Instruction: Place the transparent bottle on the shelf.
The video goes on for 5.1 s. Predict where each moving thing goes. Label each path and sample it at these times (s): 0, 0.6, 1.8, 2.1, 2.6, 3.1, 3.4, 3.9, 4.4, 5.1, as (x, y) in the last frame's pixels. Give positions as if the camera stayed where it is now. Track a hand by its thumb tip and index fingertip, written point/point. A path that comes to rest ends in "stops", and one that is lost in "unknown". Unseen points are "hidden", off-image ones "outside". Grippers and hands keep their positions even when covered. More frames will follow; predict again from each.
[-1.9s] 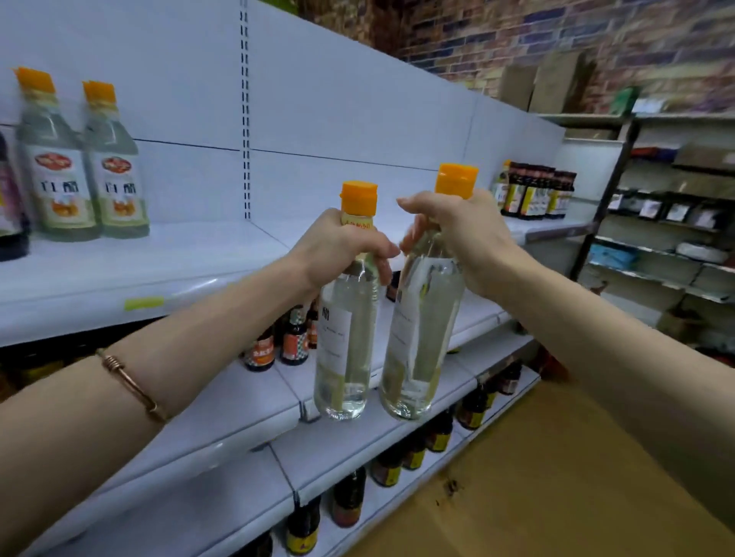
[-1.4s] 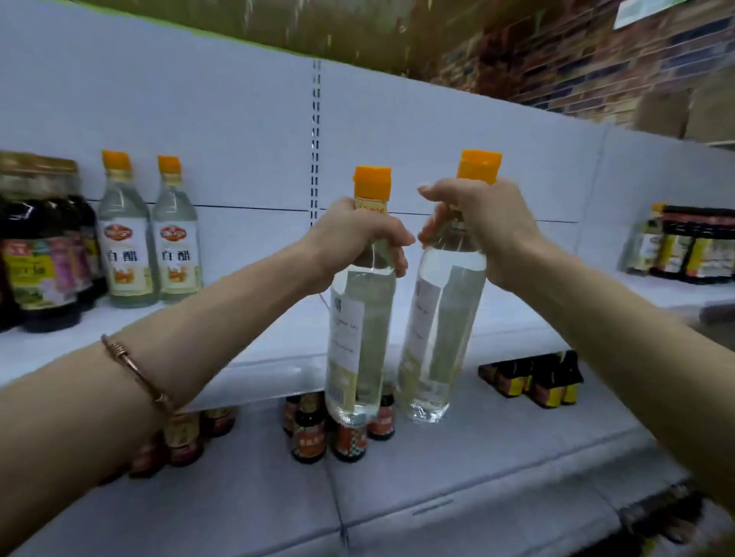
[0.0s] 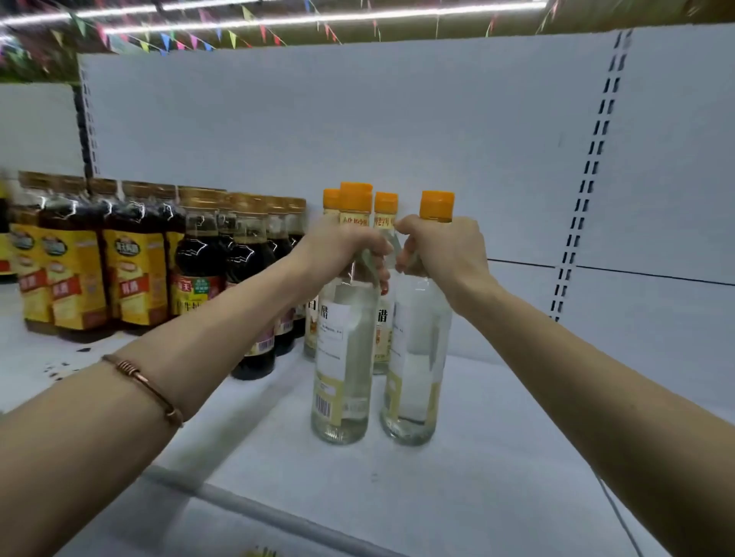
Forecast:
clear vinegar bottle with orange cap: (347, 322) (346, 317) (311, 307) (310, 297) (321, 294) (321, 293) (320, 294) (318, 298) (318, 298) hidden
clear vinegar bottle with orange cap: (420, 327) (415, 318) (381, 311) (376, 307) (377, 303) (378, 304) (379, 303) (379, 300) (379, 300) hidden
left hand: (387, 247)/(391, 258) (384, 288)/(352, 262) (340, 370)/(303, 305) (330, 351)/(301, 303) (338, 344)/(307, 297) (337, 344)/(306, 302) (338, 347)/(303, 311) (292, 398)/(277, 360) outside unknown
right hand: (401, 225)/(400, 250) (392, 252)/(392, 246) (355, 376)/(376, 343) (339, 370)/(370, 336) (336, 359)/(372, 327) (337, 360)/(375, 327) (343, 359)/(380, 332) (294, 405)/(330, 357) unknown

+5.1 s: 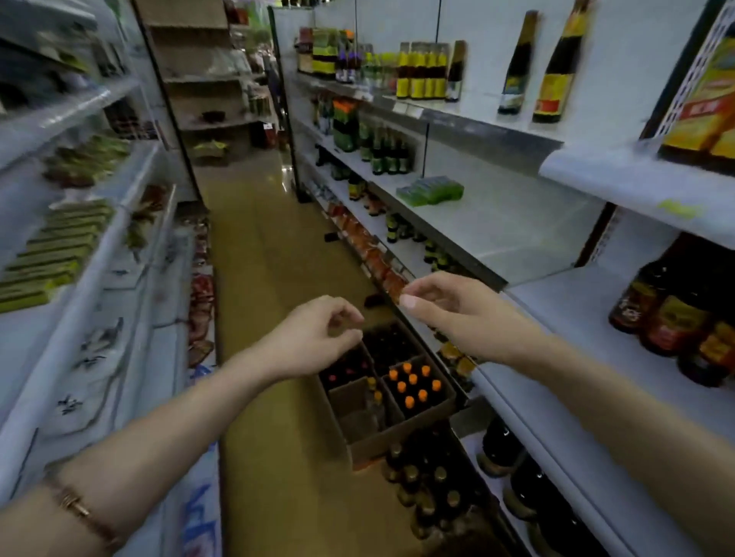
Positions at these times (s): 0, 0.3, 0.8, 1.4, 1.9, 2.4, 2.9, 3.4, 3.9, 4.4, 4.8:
clear vinegar bottle with orange cap: (372, 394) (372, 394) (372, 394) (372, 394) (372, 394) (369, 395) (365, 393) (375, 337) (394, 260) (430, 200) (497, 181)
clear vinegar bottle with orange cap: (378, 410) (378, 410) (378, 410) (378, 410) (378, 410) (379, 411) (384, 406) (397, 334) (422, 260) (462, 202) (555, 206)
left hand: (362, 328)/(365, 319) (364, 319)/(369, 314) (363, 324)/(366, 324) (372, 375)/(379, 366) (372, 390)/(377, 377) (373, 398)/(376, 392) (377, 391)/(370, 392) (392, 325)/(384, 335) (418, 241)/(410, 252) (463, 184)/(450, 184) (563, 146)/(533, 145)
right hand: (398, 293)/(396, 292) (384, 291)/(387, 291) (388, 299)/(393, 300) (385, 365)/(391, 365) (373, 401)/(378, 400) (371, 407)/(374, 402) (377, 402)/(379, 397) (394, 321)/(391, 324) (418, 238)/(418, 243) (470, 157)/(458, 167) (592, 108)/(563, 127)

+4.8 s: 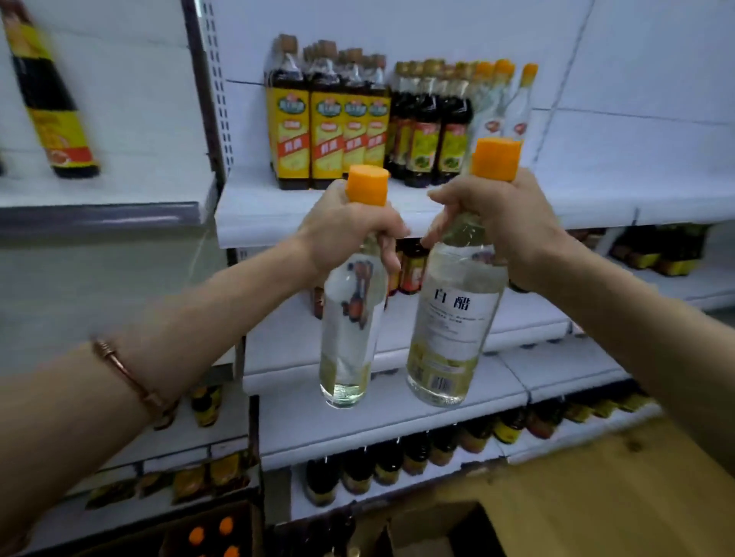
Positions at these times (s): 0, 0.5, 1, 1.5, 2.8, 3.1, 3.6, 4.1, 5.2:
clear vinegar bottle with orange cap: (354, 299) (728, 269) outside outside (541, 139) (520, 140) (511, 138) (515, 134) (493, 136)
clear vinegar bottle with orange cap: (459, 289) outside outside outside (569, 139) (554, 140) (553, 138) (545, 138) (533, 137)
left hand: (407, 231)/(391, 243) outside outside outside (558, 90)/(568, 96) (545, 85)/(543, 92) (540, 86)/(520, 82) (537, 146)/(515, 97) (514, 164)/(485, 146)
right hand: (429, 190)/(444, 219) outside outside outside (564, 87)/(574, 100) (554, 81)/(554, 98) (559, 94)/(550, 103) (559, 93)/(538, 99) (539, 148)/(533, 109)

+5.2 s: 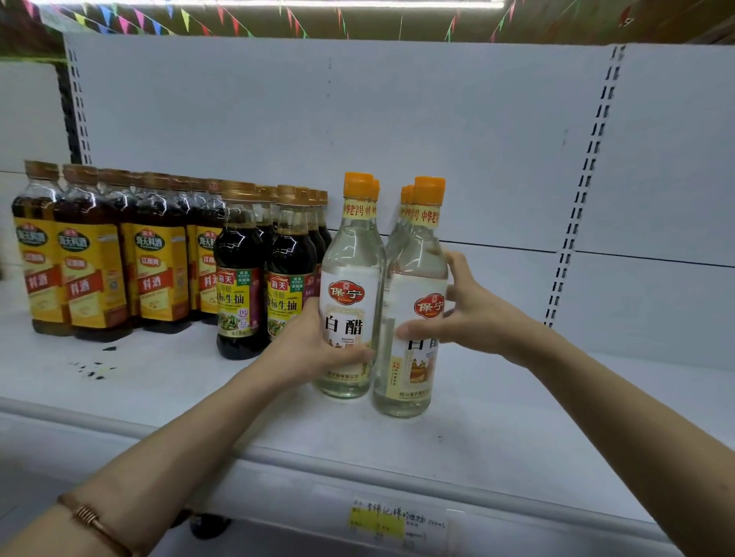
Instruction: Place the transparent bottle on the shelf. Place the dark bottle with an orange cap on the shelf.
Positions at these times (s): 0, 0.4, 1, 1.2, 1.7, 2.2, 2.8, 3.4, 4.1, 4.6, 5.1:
left hand: (373, 351)/(340, 308) (381, 353)/(346, 308) (379, 355)/(354, 318) (387, 344)/(337, 309) (280, 555)/(303, 539) unknown
right hand: (399, 333)/(420, 256) (374, 325)/(413, 292) (382, 324)/(415, 284) (399, 319)/(443, 280) (342, 535)/(323, 462) unknown

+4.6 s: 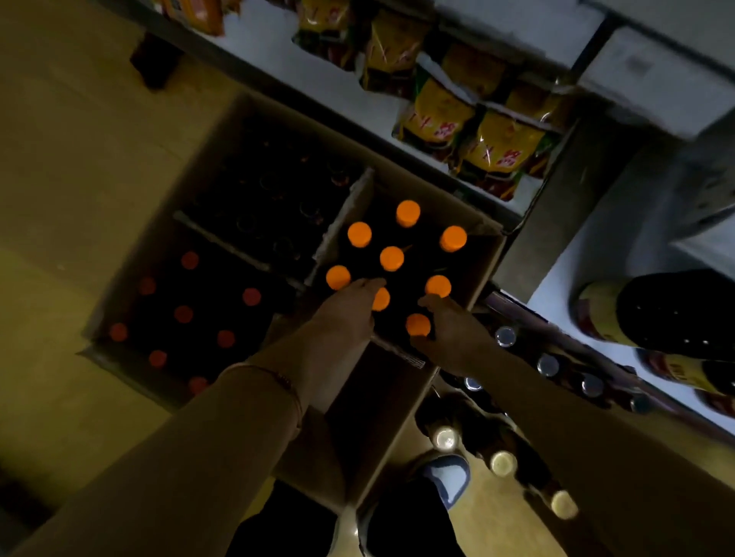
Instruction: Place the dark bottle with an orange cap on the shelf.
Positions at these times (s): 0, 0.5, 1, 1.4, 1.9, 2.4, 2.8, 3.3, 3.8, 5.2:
dark soy sauce bottle with orange cap: (380, 301) (384, 313) (385, 315) (374, 318) (397, 312) hidden hidden hidden hidden hidden
dark soy sauce bottle with orange cap: (418, 327) (414, 332) (414, 336) (428, 345) (513, 353) hidden hidden hidden hidden hidden
left hand: (374, 310)/(383, 273) (378, 323)/(396, 299) (390, 322)/(400, 300) (386, 326)/(395, 304) (471, 292)/(444, 295) unknown
right hand: (411, 336)/(417, 298) (407, 340)/(399, 312) (400, 336)/(390, 303) (406, 350)/(402, 315) (488, 320)/(494, 301) unknown

